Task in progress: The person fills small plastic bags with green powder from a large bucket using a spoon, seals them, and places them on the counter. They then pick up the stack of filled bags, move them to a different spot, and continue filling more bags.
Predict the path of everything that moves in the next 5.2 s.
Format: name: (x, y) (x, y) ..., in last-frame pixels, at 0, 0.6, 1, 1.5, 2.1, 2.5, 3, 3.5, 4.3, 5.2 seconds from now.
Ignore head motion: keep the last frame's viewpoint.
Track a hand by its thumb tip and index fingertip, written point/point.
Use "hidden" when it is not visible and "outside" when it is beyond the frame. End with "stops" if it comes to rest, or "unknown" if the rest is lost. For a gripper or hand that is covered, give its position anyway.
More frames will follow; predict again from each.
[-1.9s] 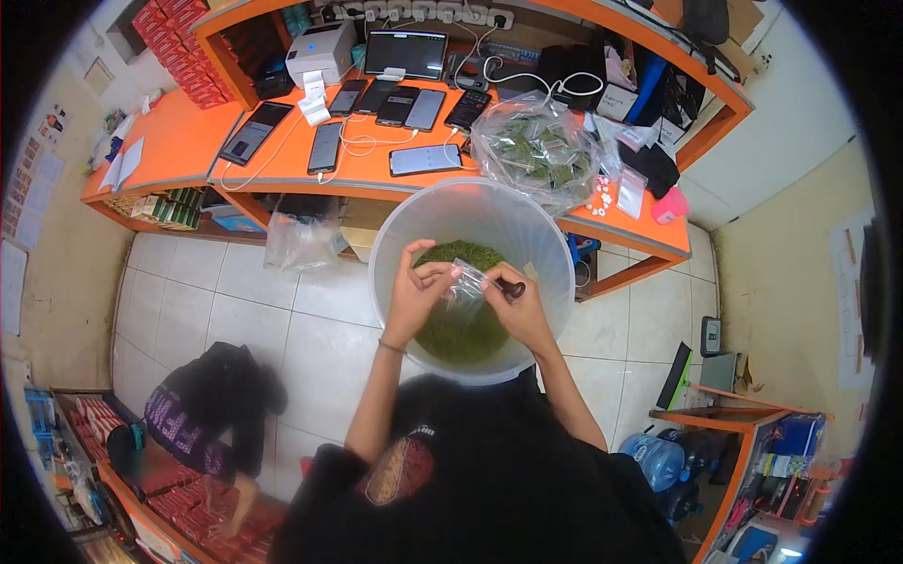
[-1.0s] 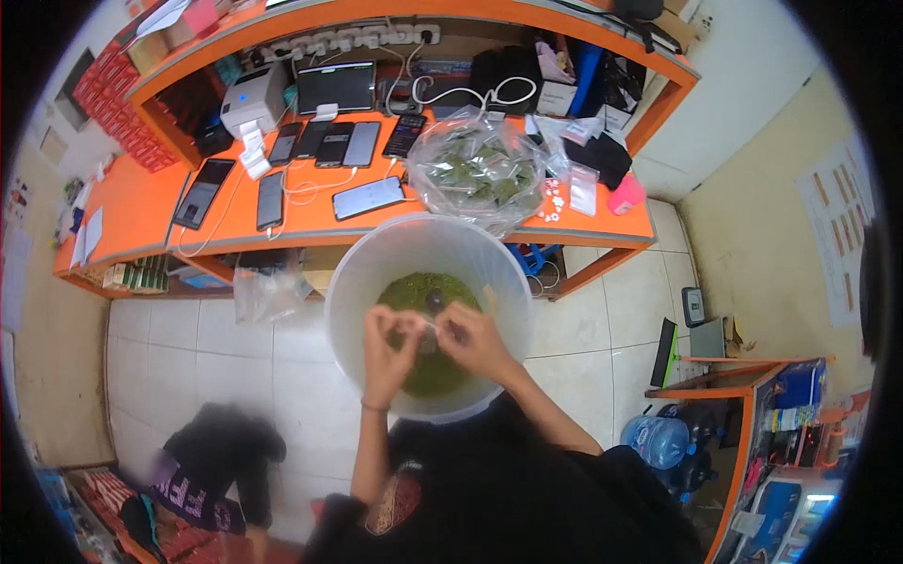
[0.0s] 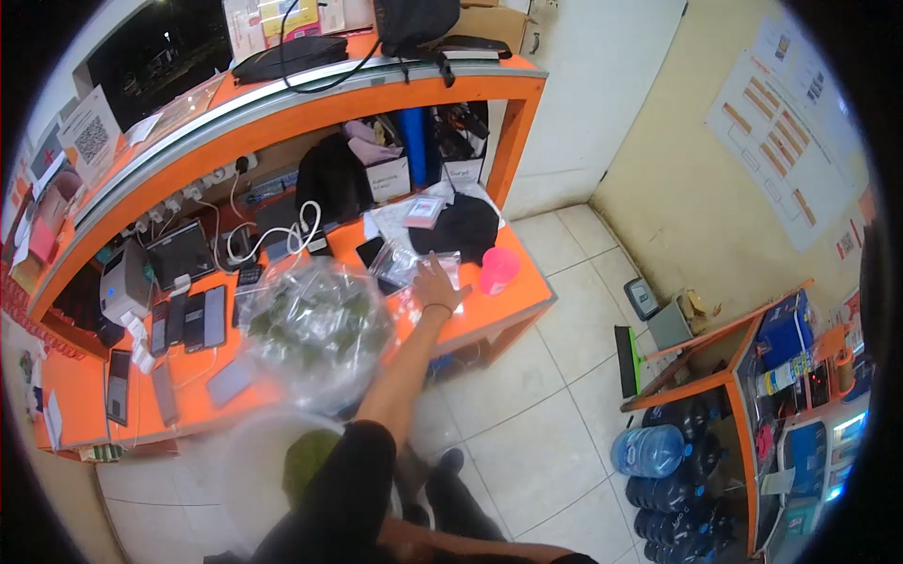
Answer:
black long-handled spoon: hidden hidden hidden (330, 535) outside (326, 561) (311, 558) (305, 563) outside hidden
labelled plastic packet for zip bags: (444, 279) (399, 270) (292, 453) (283, 515) (286, 544) (288, 534) (273, 526) (283, 535) (300, 500) (408, 303)
left hand: (468, 286)/(429, 248) (419, 289)/(372, 224) (306, 478)/(239, 442) (232, 557)/(234, 538) outside outside/(242, 557) (226, 556)/(216, 544) outside/(232, 549) (186, 542)/(177, 519) (388, 294)/(378, 287)
right hand: (350, 541)/(338, 530) (342, 526)/(337, 515) (348, 456)/(320, 470) (304, 526)/(300, 520) (296, 553)/(299, 541) (297, 540)/(300, 529) (290, 525)/(287, 518) (290, 536)/(283, 530) (299, 514)/(292, 514) (308, 508)/(308, 497)

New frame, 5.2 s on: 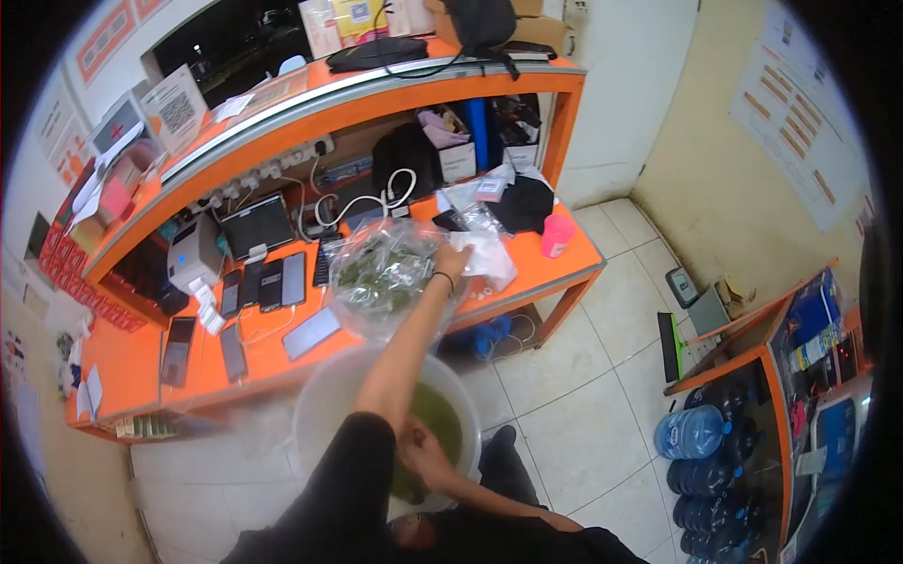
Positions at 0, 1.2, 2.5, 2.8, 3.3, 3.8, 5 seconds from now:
black long-handled spoon: hidden (409, 452) (393, 439) (401, 433) (396, 430) (377, 473) (388, 486)
stack of empty zip bags: hidden hidden (314, 341) (330, 292) (326, 311) stops
bundle of empty zip bags: hidden (354, 440) (377, 405) (384, 405) (382, 394) (334, 429) (331, 454)
left hand: (468, 246)/(459, 242) (330, 439)/(346, 427) (273, 352)/(279, 343) (302, 296)/(296, 300) (293, 324)/(283, 308) (321, 442)/(324, 431) (326, 452)/(323, 428)
right hand: (396, 426)/(394, 420) (368, 434)/(369, 414) (376, 399)/(380, 391) (384, 394)/(389, 394) (386, 383)/(392, 382) (345, 438)/(353, 434) (341, 465)/(343, 438)

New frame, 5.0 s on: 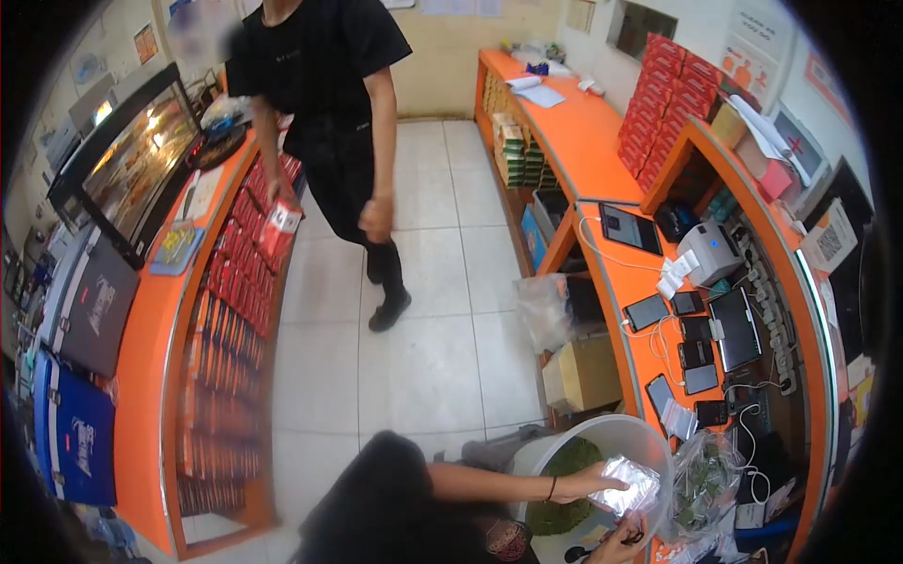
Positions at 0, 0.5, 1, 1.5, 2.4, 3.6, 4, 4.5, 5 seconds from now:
bundle of empty zip bags: (626, 486) (620, 503) (610, 499) (603, 498) (601, 505) (579, 511) (588, 514) (594, 507) (587, 519)
small clear zip bag: hidden hidden hidden hidden (623, 512) (596, 511) (614, 507) (611, 518) (596, 531)
left hand: (627, 480)/(633, 465) (618, 500)/(625, 492) (620, 511)/(623, 504) (614, 511)/(606, 507) (612, 525)/(607, 515) (584, 518)/(586, 505) (594, 523)/(595, 510) (596, 520)/(606, 505) (596, 537)/(602, 531)
right hand: (634, 511)/(652, 510) (620, 523)/(628, 516) (610, 511)/(613, 507) (612, 523)/(613, 521) (602, 521)/(602, 521) (583, 520)/(586, 525) (593, 522)/(614, 520) (602, 526)/(629, 524) (596, 524)/(613, 522)

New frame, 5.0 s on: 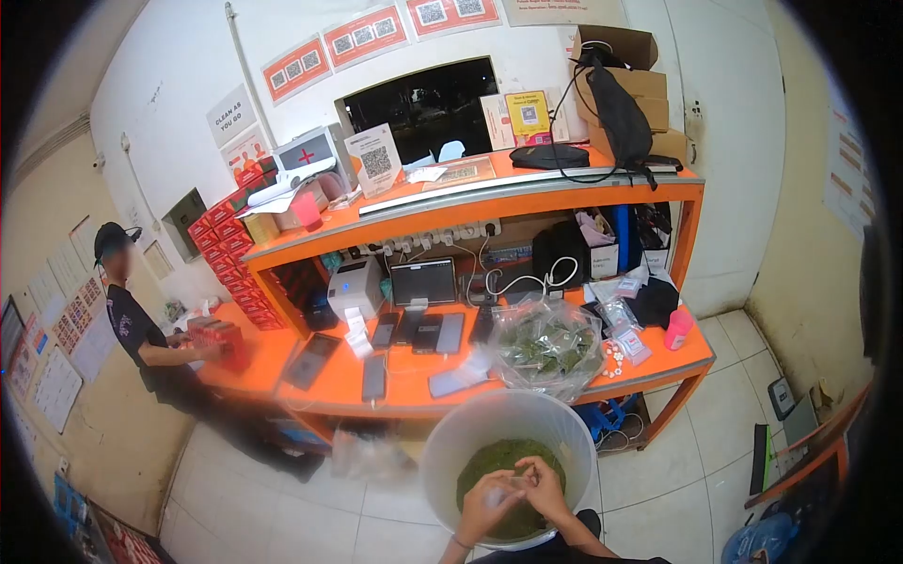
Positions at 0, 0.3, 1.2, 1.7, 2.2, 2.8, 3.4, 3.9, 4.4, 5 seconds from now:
black long-handled spoon: hidden hidden (525, 461) (514, 451) (504, 442) (499, 490) (536, 452) (539, 478) (531, 448) (515, 443)
bundle of empty zip bags: (492, 498) (490, 490) (494, 487) (483, 488) (436, 481) (433, 482) (472, 472) (470, 472) (482, 484) (481, 485)
small clear zip bag: (518, 484) (504, 470) (507, 472) (494, 474) (448, 466) (441, 465) (480, 464) (482, 461) (503, 471) (505, 486)
left hand: (518, 488)/(514, 482) (511, 479)/(498, 477) (518, 486)/(501, 456) (504, 485)/(485, 459) (463, 466)/(435, 454) (458, 466)/(427, 453) (488, 470)/(467, 450) (492, 467)/(471, 446) (486, 489)/(468, 462) (496, 477)/(500, 475)
right hand: (516, 479)/(518, 463) (511, 479)/(516, 461) (514, 466)/(514, 445) (499, 468)/(502, 454) (504, 426)/(509, 431) (501, 464)/(502, 475) (567, 448)/(559, 445) (537, 478)/(534, 471) (513, 460)/(515, 456) (503, 478)/(503, 469)

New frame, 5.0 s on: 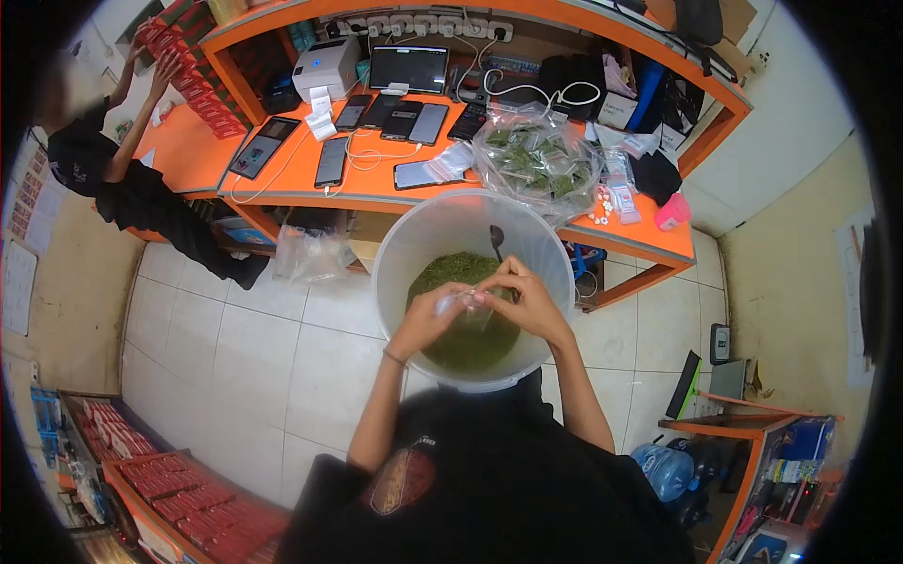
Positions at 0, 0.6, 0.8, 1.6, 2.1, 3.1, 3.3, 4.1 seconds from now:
black long-handled spoon: (501, 258) (509, 275) (499, 300) (498, 311) hidden hidden hidden (510, 303)
bundle of empty zip bags: (447, 303) (433, 300) (435, 301) (444, 312) (441, 257) (455, 292) (451, 298) (447, 294)
small clear zip bag: (477, 310) (470, 297) (470, 293) (475, 313) (465, 266) hidden hidden hidden
small clear zip bag: hidden hidden hidden hidden hidden hidden (481, 290) (492, 267)
left hand: (467, 297)/(470, 295) (457, 287)/(456, 281) (458, 286)/(461, 281) (468, 304)/(467, 299) (452, 248)/(440, 246) (476, 285)/(470, 266) (475, 285)/(465, 274) (479, 283)/(474, 284)
right hand: (479, 299)/(480, 288) (485, 286)/(491, 275) (482, 293)/(483, 293) (477, 305)/(482, 303) (499, 319)/(501, 319) (485, 293)/(484, 291) (490, 295)/(490, 296) (483, 292)/(488, 294)

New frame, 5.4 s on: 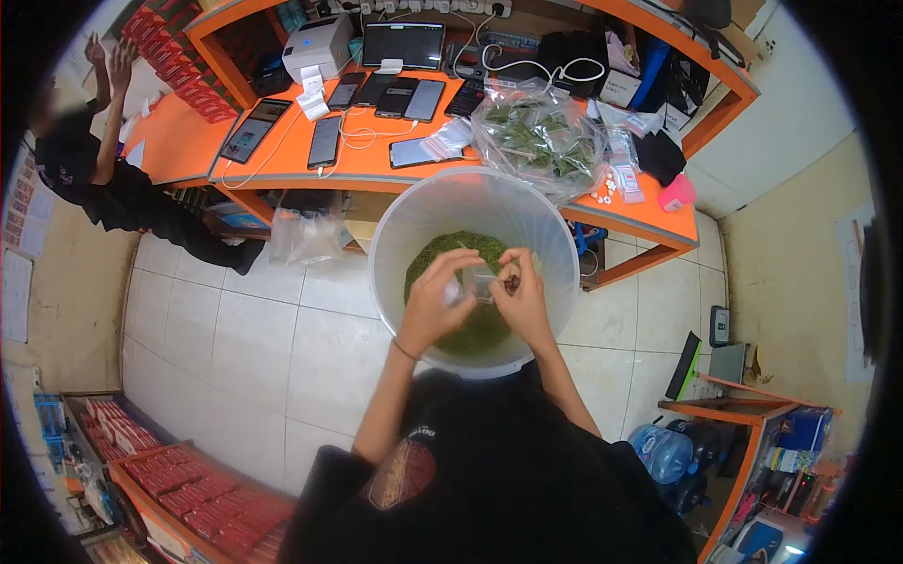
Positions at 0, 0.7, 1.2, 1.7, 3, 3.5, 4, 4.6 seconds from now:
black long-handled spoon: (511, 283) (496, 279) (462, 294) (473, 288) hidden (515, 282) (519, 268) (515, 289)
bundle of empty zip bags: (453, 292) (422, 284) (411, 279) (391, 278) (437, 270) (443, 284) (434, 270) (436, 279)
small clear zip bag: (481, 285) (439, 265) (428, 258) (406, 255) (456, 259) (493, 270) (479, 258) (479, 270)
left hand: (473, 281)/(465, 256) (450, 280)/(429, 236) (440, 272)/(412, 229) (427, 265)/(391, 227) (467, 271)/(428, 215) (479, 286)/(470, 255) (465, 250)/(465, 247) (457, 255)/(460, 252)
right hand: (494, 277)/(504, 259) (478, 256)/(483, 267) (455, 283)/(465, 286) (480, 259)/(470, 278) (501, 309)/(503, 308) (498, 264)/(491, 265) (492, 254)/(495, 274) (495, 271)/(497, 275)

